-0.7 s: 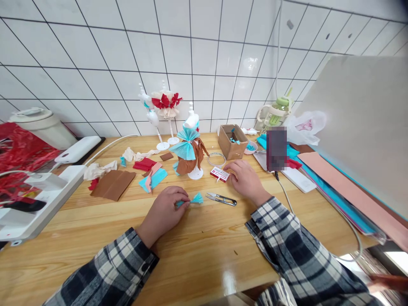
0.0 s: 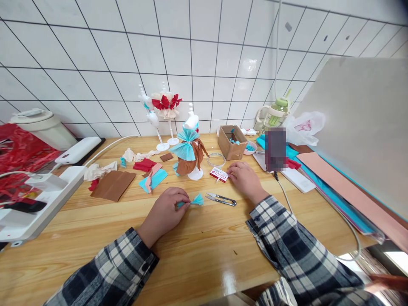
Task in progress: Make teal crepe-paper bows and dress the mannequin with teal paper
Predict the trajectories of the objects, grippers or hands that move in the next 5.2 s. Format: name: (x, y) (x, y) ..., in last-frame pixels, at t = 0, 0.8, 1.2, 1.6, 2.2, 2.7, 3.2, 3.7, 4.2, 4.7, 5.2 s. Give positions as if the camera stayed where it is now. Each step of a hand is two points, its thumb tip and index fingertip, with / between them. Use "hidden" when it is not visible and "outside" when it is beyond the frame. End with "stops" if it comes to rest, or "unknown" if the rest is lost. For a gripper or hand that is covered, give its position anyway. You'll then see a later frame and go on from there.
small teal crepe-paper bow: (193, 202) (193, 204) (190, 198) (188, 190) (189, 190) (192, 192) (195, 193) (196, 193) (198, 195) stops
short thin wire piece: hidden hidden (220, 173) (193, 204) (193, 206) (191, 206) hidden hidden hidden hidden hidden
left hand: (188, 203)/(190, 205) (189, 205)/(192, 206) (187, 200)/(189, 200) (187, 193)/(188, 196) (189, 194)/(189, 196) (190, 196)/(190, 199) (191, 197)/(193, 200) (192, 198)/(193, 202) (193, 200)/(194, 202) (192, 200)/(193, 202) (192, 201)/(191, 205)
right hand: (230, 174)/(228, 175) (221, 182)/(219, 181) (222, 176)/(219, 176) (194, 201)/(195, 201) (192, 205)/(192, 201) (191, 203)/(202, 195) (194, 198)/(199, 193) (194, 200)/(197, 196) (194, 201)/(197, 200) (192, 202)/(194, 200) (194, 210)/(194, 203)

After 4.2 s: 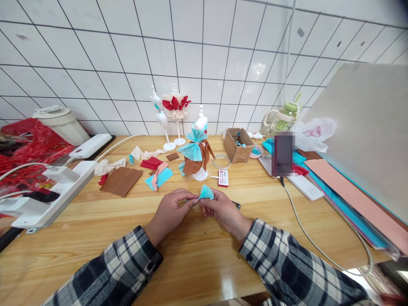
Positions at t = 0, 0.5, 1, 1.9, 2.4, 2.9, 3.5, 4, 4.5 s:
small teal crepe-paper bow: (203, 195) (201, 195) (201, 196) (206, 212) (208, 218) (198, 197) (205, 200) (201, 196) (200, 194)
short thin wire piece: hidden hidden hidden hidden hidden (216, 183) (221, 177) (225, 171) (209, 184)
left hand: (198, 200)/(199, 202) (197, 199)/(198, 202) (198, 200)/(197, 204) (198, 210)/(201, 213) (198, 212)/(203, 214) (191, 198)/(193, 199) (199, 200)/(201, 201) (195, 195)/(197, 197) (194, 195)/(195, 198)
right hand: (199, 201)/(202, 200) (198, 202)/(200, 200) (200, 210)/(199, 203) (214, 214)/(204, 209) (210, 207)/(209, 208) (220, 188)/(217, 185) (249, 140)/(244, 132) (231, 176)/(225, 173) (217, 186)/(209, 185)

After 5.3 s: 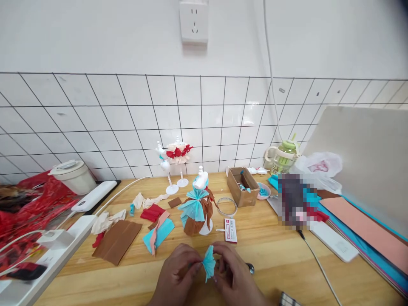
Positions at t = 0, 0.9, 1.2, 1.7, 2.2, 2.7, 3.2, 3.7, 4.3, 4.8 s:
small teal crepe-paper bow: (207, 263) (221, 299) (220, 293) (213, 258) (218, 291) outside (225, 297) (223, 275) (213, 279) (211, 258)
short thin wire piece: hidden (215, 279) (214, 276) (212, 272) (214, 283) (217, 294) hidden hidden hidden (211, 268)
left hand: (201, 264)/(204, 267) (204, 284)/(215, 292) (207, 285)/(212, 292) (208, 266)/(208, 269) (203, 284)/(212, 288) outside (211, 295)/(218, 298) (208, 284)/(214, 285) (210, 278)/(213, 282) (205, 265)/(205, 265)
right hand: (219, 279)/(210, 255) (219, 267)/(218, 272) (220, 273)/(219, 276) (218, 281)/(221, 288) (220, 275)/(216, 276) (220, 286)/(217, 295) (223, 266)/(217, 262) (215, 283)/(214, 277) (218, 280)/(212, 280) (213, 276)/(212, 286)

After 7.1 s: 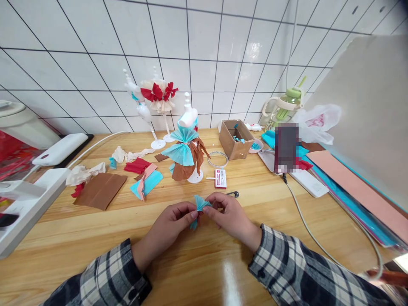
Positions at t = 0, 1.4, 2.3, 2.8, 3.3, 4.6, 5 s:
small teal crepe-paper bow: (198, 211) (206, 205) (208, 202) stops
red and white glue bottle: (221, 178) (221, 178) (221, 178) (226, 176) (239, 164) (227, 174) (225, 175)
pink crepe-paper strip: (143, 180) (143, 180) (143, 180) (143, 180) (143, 180) (115, 160) (132, 170)
left hand: (199, 214)/(199, 220) (183, 206)/(182, 199) (153, 198)/(142, 209) (183, 215)/(181, 214) (176, 204)/(177, 206) (130, 176)/(131, 180) unknown
right hand: (202, 209)/(204, 208) (207, 199)/(204, 192) (238, 172)/(233, 169) (222, 184)/(225, 159) (238, 166)/(240, 153) (228, 178)/(231, 160) (226, 178)/(230, 161)

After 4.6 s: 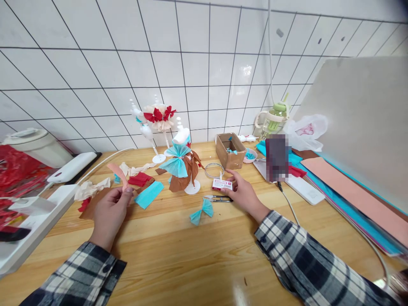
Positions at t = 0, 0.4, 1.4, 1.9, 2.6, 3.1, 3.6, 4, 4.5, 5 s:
black metal thread snips: (220, 199) (220, 199) (220, 199) (220, 199) (220, 199) (220, 199) (215, 197) (219, 193) (201, 213) (193, 218)
pink crepe-paper strip: (120, 175) (131, 182) (183, 213) (175, 212) (182, 211) (192, 227) (180, 211) (173, 215) (176, 213) (180, 215)
right hand: (224, 188)/(227, 170) (223, 188)/(226, 172) (206, 210)/(204, 210) (195, 224)/(192, 222) (203, 218)/(201, 209) (198, 238)/(194, 229) (218, 200)/(218, 195) (227, 198)/(224, 196) (201, 219)/(203, 222) (196, 223)/(200, 228)

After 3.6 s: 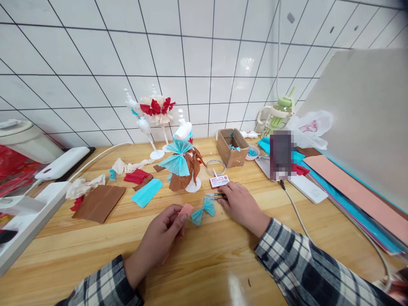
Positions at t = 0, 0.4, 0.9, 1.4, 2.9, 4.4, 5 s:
black metal thread snips: (219, 196) (223, 193) (207, 216) (199, 221) stops
pink crepe-paper strip: (184, 215) (179, 219) (182, 217) (186, 218) (187, 223) stops
left hand: (187, 215)/(189, 217) (187, 210)/(188, 217) (188, 213)/(188, 218) (190, 217)/(192, 221) (192, 220)/(190, 221) stops
right hand: (220, 199)/(220, 193) (230, 197)/(226, 195) (203, 220)/(205, 222) (198, 224)/(202, 228) (197, 226)/(201, 232) stops

